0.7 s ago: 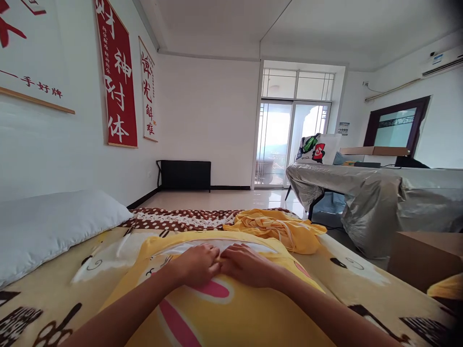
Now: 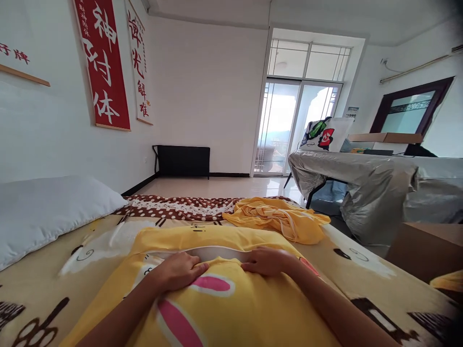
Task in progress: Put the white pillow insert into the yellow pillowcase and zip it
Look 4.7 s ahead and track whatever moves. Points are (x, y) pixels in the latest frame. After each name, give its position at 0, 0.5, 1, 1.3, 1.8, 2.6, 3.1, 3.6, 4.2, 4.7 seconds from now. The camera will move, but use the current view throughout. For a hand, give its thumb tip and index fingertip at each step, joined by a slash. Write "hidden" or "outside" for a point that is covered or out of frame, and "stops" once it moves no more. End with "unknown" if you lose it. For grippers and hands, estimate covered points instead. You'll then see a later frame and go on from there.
yellow rabbit-print pillowcase: (216, 284) (213, 284) (210, 283) (210, 285) (215, 285) (214, 278) (205, 266) (209, 240) stops
white pillow insert: (216, 254) (215, 256) (217, 253) (220, 252) (222, 248) (222, 242) (212, 219) (228, 251) (241, 261) (234, 258)
left hand: (210, 266)/(199, 279) (193, 270)/(180, 278) (185, 259)/(186, 267) (186, 256)/(188, 261) (184, 255)/(187, 259) (175, 250)/(175, 259) (156, 224)/(162, 224) (180, 260)/(191, 259) (194, 293)/(193, 290) (186, 282)/(189, 290)
right hand: (242, 266)/(250, 272) (247, 265)/(258, 277) (247, 267)/(262, 280) (268, 282)/(271, 276) (263, 262)/(270, 267) (260, 245)/(268, 252) (266, 214)/(270, 217) (276, 254)/(276, 252) (198, 292)/(193, 290) (194, 296)/(195, 287)

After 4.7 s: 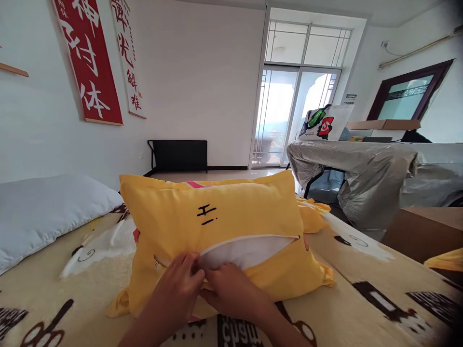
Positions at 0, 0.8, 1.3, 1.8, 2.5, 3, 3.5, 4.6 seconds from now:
yellow rabbit-print pillowcase: (216, 236) (221, 245) (215, 246) (209, 247) (211, 247) (206, 248) (213, 238) (211, 233)
white pillow insert: (239, 252) (249, 275) (259, 279) (240, 272) (242, 264) (243, 281) (255, 270) (230, 243)
left hand: (193, 279)/(197, 288) (198, 310)/(209, 309) (188, 318)/(209, 307) (197, 296)/(200, 300) (193, 282)/(182, 294) (196, 308)/(187, 320) (215, 299)/(213, 308) (301, 259)/(309, 269)
right hand: (201, 292)/(202, 283) (223, 319)/(215, 318) (220, 321)/(198, 286) (302, 292)/(281, 263) (305, 246)/(306, 250) (311, 262)/(312, 267) (338, 276)/(337, 279) (302, 257)/(307, 259)

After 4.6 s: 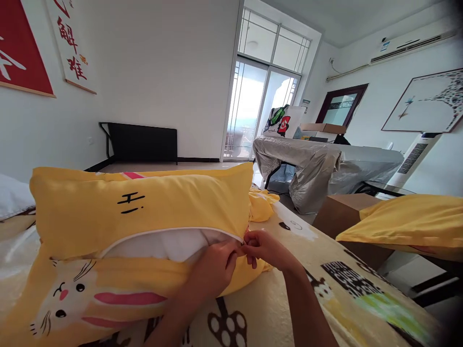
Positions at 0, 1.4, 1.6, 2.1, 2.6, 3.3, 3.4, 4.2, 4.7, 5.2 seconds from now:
white pillow insert: (166, 245) (164, 247) (164, 249) (163, 252) (164, 257) (162, 257) (162, 257) (164, 259) (164, 258) (165, 254)
left hand: (237, 254)/(243, 263) (235, 253)/(237, 256) (237, 253)/(238, 258) (237, 253)/(238, 260) (240, 253)/(246, 260) (234, 260)/(241, 262) (235, 260)/(241, 263) (244, 261)/(245, 262) (240, 261)/(244, 263) (245, 253)/(250, 261)
right hand: (240, 250)/(246, 251) (237, 248)/(244, 255) (239, 250)/(247, 257) (241, 255)/(248, 260) (244, 260)/(251, 267) (246, 259)/(256, 268) (247, 260)/(255, 269) (252, 264)/(255, 271) (255, 263)/(258, 267) (252, 254)/(246, 250)

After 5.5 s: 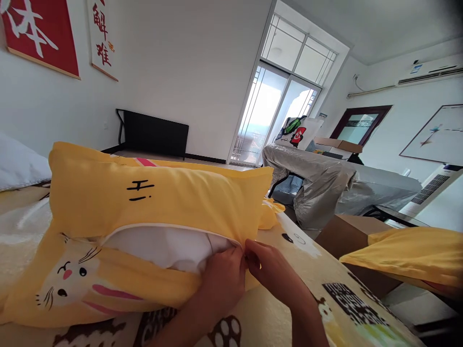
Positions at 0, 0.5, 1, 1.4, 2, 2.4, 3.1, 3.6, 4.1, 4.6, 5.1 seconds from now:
left hand: (242, 260)/(247, 265) (239, 264)/(243, 266) (233, 266)/(239, 267) (231, 265)/(236, 267) (236, 264)/(241, 256) (225, 261)/(233, 259) (247, 264)/(249, 275) (245, 263)/(248, 270) (242, 262)/(245, 270) (235, 257)/(239, 267) (234, 257)/(241, 265)
right hand: (253, 261)/(252, 265) (251, 262)/(248, 262) (250, 262)/(252, 264) (249, 262)/(251, 264) (251, 253)/(258, 256) (252, 255)/(257, 256) (253, 260)/(254, 261) (254, 264)/(255, 265) (255, 266)/(256, 265) (256, 262)/(264, 262) (247, 255)/(241, 257)

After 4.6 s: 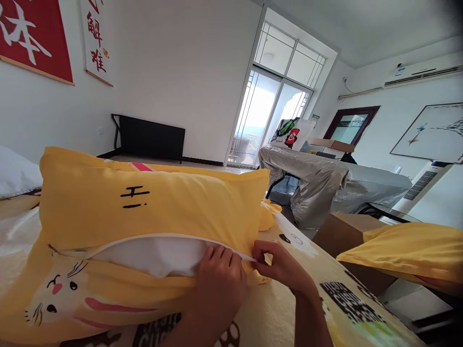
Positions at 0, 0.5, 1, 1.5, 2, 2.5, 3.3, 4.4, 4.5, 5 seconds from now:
yellow rabbit-print pillowcase: (141, 233) (143, 232) (143, 232) (143, 234) (147, 233) (147, 233) (156, 240) (149, 241) (149, 240) (154, 238)
white pillow insert: (155, 255) (156, 252) (151, 256) (146, 258) (145, 253) (145, 254) (121, 259) (103, 275) (99, 275) hidden
left hand: (234, 260)/(238, 270) (233, 261)/(240, 268) (222, 263)/(228, 270) (213, 256)/(219, 266) (216, 256)/(211, 273) (205, 256)/(205, 272) (171, 271)/(169, 280) (158, 279)/(165, 287) (157, 273)/(160, 289) (120, 255)/(120, 275)
right hand: (255, 264)/(262, 264) (246, 258)/(240, 260) (237, 261)/(232, 259) (241, 260)/(241, 265) (230, 257)/(227, 256) (230, 260)/(229, 267) (235, 266)/(234, 269) (173, 270)/(168, 285) (175, 267)/(173, 282) (186, 261)/(186, 266)

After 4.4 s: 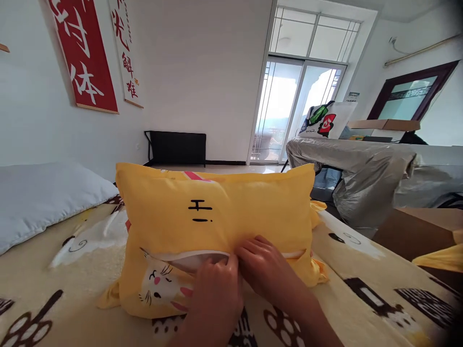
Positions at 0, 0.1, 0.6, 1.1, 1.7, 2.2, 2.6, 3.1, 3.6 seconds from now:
yellow rabbit-print pillowcase: (216, 236) (216, 235) (220, 233) (224, 232) (214, 236) (216, 232) (223, 231) (228, 232) (228, 231)
left hand: (232, 267)/(236, 275) (230, 262)/(233, 276) (199, 246)/(201, 262) (181, 238)/(183, 254) (154, 260)/(150, 286) (150, 252)/(146, 275) (140, 249)/(142, 264) (145, 252)/(144, 272) (137, 246)/(130, 268)
right hand: (241, 260)/(241, 272) (243, 258)/(246, 270) (249, 254)/(253, 258) (250, 252)/(254, 254) (209, 257)/(213, 267) (167, 256)/(166, 264) (155, 259)/(160, 265) (158, 258)/(151, 257) (160, 259)/(157, 263)

